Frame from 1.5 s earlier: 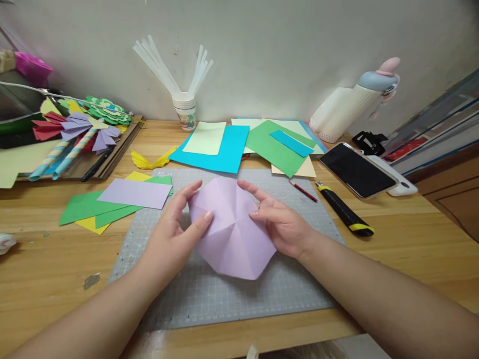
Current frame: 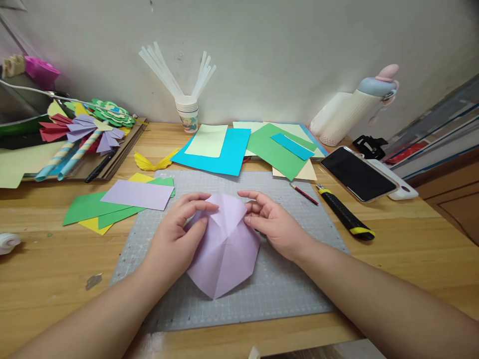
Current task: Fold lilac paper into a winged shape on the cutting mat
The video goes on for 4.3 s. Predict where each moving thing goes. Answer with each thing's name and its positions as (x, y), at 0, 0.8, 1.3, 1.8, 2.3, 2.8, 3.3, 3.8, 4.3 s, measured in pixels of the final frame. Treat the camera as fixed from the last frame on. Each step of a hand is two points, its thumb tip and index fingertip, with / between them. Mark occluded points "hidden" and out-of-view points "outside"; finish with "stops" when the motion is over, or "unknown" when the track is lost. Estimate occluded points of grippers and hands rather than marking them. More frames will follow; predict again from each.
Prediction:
creased lilac origami paper: (225, 242) (237, 237) (232, 218) (233, 220) (234, 226) (231, 235) (243, 246) (239, 253) (238, 249)
left hand: (208, 216)/(216, 209) (231, 246)/(229, 212) (222, 229)/(213, 203) (231, 238)/(224, 205) (220, 227)/(222, 207) (214, 227)/(222, 215) (228, 246)/(239, 220) (233, 255)/(239, 224) (232, 250)/(234, 213)
right hand: (242, 220)/(238, 196) (250, 201)/(244, 193) (277, 209)/(229, 209) (248, 219)/(231, 212) (247, 226)/(227, 219) (246, 222)/(231, 218) (246, 215)/(232, 213) (250, 224)/(233, 220) (240, 219)/(229, 216)

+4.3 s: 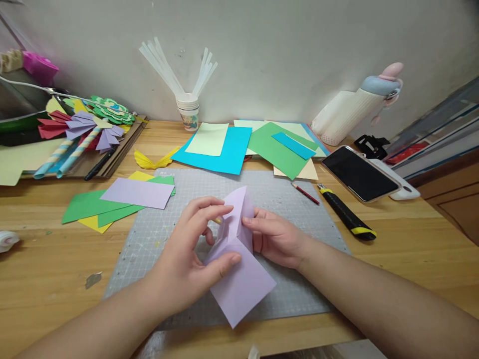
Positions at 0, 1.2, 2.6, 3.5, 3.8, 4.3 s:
creased lilac origami paper: (239, 248) (237, 227) (232, 242) (231, 254) (243, 258) (236, 250)
left hand: (234, 250)/(235, 212) (223, 239)/(235, 217) (211, 213)/(225, 216) (223, 234)/(232, 214) (225, 236)/(234, 231) (226, 223)/(221, 202)
right hand: (241, 218)/(230, 215) (250, 223)/(232, 225) (263, 245)/(236, 236) (258, 247)/(231, 230) (262, 242)/(235, 234) (244, 221)/(247, 180)

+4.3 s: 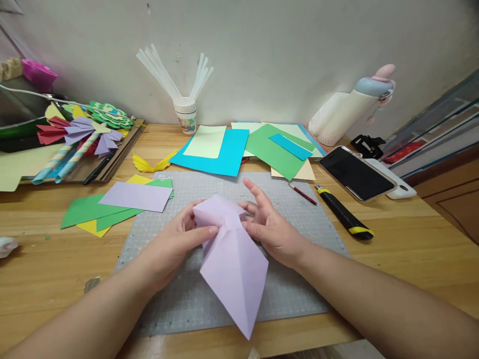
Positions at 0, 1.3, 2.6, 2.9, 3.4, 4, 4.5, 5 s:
creased lilac origami paper: (233, 251) (237, 256) (229, 257) (232, 237) stops
left hand: (223, 225)/(219, 204) (209, 236)/(227, 220) (209, 242)/(243, 230) (214, 241)/(224, 219) (218, 242)/(223, 236) (217, 236)/(222, 236) (218, 239)/(223, 239) (217, 239)/(222, 242)
right hand: (241, 223)/(244, 182) (238, 233)/(227, 218) (233, 264)/(235, 196) (234, 246)/(231, 202) (238, 242)/(245, 235) (240, 236)/(241, 230) (243, 237)/(239, 237) (242, 237)/(243, 241)

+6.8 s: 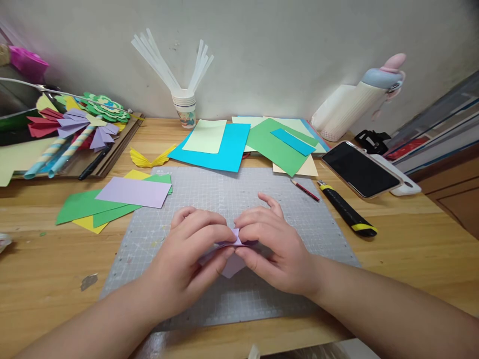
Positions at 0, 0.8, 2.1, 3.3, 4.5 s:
creased lilac origami paper: (235, 244) (234, 250) (228, 294) (232, 244) (233, 247)
left hand: (223, 245)/(235, 244) (217, 244)/(241, 247) (235, 261)/(237, 242) (227, 243)/(215, 249) (228, 246)/(231, 244)
right hand: (240, 247)/(240, 248) (240, 247)/(243, 250) (245, 264)/(241, 262) (243, 245)/(239, 249) (243, 246)/(238, 248)

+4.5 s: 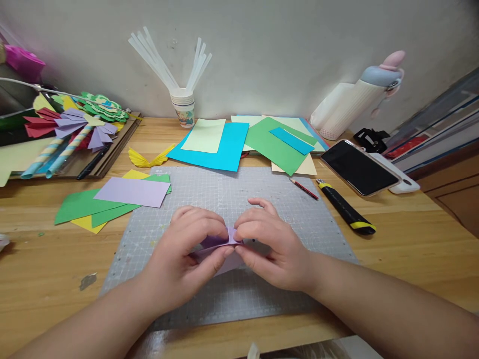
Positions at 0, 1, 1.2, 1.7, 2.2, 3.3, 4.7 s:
creased lilac origami paper: (231, 245) (232, 241) (232, 242) (231, 245) (231, 247) (230, 256) (234, 249)
left hand: (226, 245)/(229, 243) (224, 241)/(230, 243) (223, 241)/(228, 242) (223, 242)/(224, 248) (225, 246)/(222, 236) (231, 244)/(233, 251) (234, 251)/(233, 257)
right hand: (241, 244)/(236, 247) (240, 241)/(239, 245) (241, 241)/(240, 245) (239, 241)/(243, 246) (249, 241)/(254, 256) (239, 248)/(240, 253) (239, 247)/(242, 250)

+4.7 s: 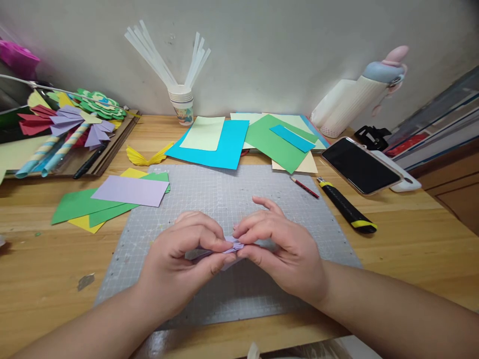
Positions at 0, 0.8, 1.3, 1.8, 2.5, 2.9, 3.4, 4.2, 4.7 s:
creased lilac origami paper: (234, 249) (233, 250) (230, 254) (241, 261) (237, 244) (235, 244) (235, 247) (236, 253) (236, 253)
left hand: (234, 251)/(233, 257) (234, 253)/(232, 256) (224, 243)/(223, 251) (230, 238)/(225, 249) (226, 238)/(225, 247) (226, 239)/(227, 244) (228, 240)/(228, 245) (231, 243)/(230, 246) (228, 242)/(226, 251)
right hand: (239, 247)/(243, 250) (242, 246)/(243, 257) (238, 248)/(237, 251) (236, 240)/(242, 244) (243, 233)/(249, 228) (240, 236)/(243, 241) (242, 234)/(242, 243) (240, 236)/(244, 245) (240, 236)/(245, 247)

